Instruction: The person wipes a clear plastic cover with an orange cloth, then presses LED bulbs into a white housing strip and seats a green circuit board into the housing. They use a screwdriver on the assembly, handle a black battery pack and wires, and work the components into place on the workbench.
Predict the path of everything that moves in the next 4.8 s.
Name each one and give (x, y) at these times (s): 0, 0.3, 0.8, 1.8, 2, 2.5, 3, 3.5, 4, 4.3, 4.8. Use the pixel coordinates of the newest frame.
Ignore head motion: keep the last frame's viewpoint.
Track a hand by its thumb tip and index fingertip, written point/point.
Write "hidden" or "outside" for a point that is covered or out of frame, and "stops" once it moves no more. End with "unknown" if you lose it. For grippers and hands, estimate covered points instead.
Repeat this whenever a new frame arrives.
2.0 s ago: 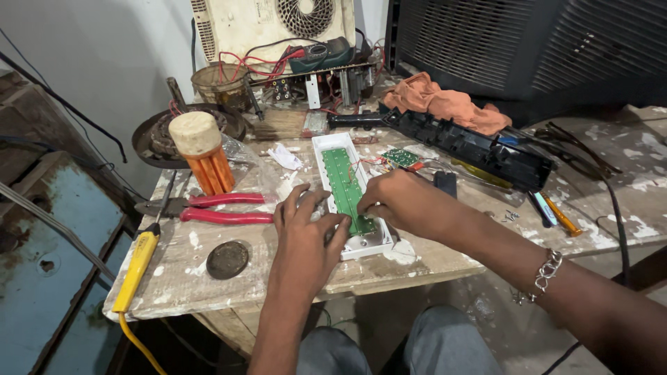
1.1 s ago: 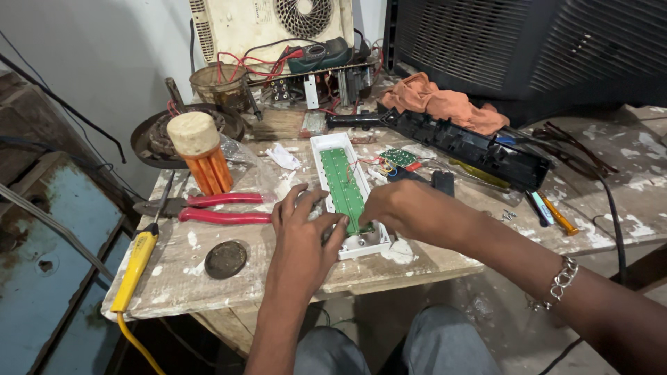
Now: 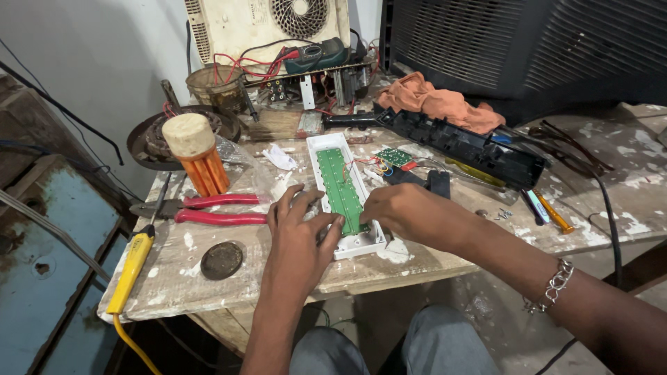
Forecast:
right hand: (380, 225)/(361, 220) (380, 224)/(359, 220) (380, 225)/(362, 220) (373, 218)/(364, 214) (371, 218)/(365, 213) (368, 218)/(360, 214) stops

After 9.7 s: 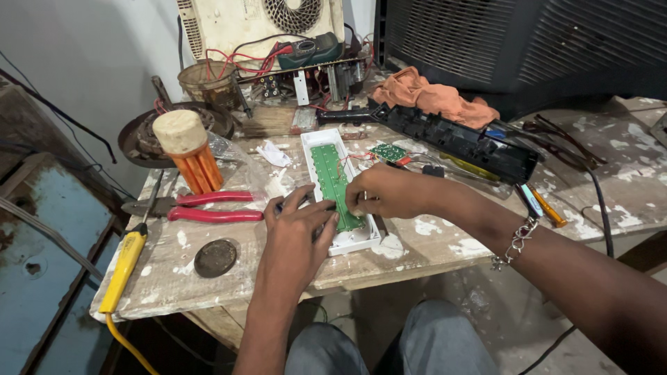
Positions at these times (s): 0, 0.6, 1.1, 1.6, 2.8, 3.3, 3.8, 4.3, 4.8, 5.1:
orange-handled screwdriver: (545, 206) (545, 206) (545, 206) (545, 206) (545, 206) (545, 206) (545, 206) (547, 201) (600, 164) (584, 147)
right hand: (359, 213)/(353, 211) (362, 219)/(357, 213) (360, 218)/(356, 214) (362, 219)/(358, 214) (361, 219)/(355, 213) (405, 179)/(398, 171) (535, 196)/(542, 186) (547, 218)/(558, 211) (578, 171)/(597, 165) (579, 143)/(587, 128)

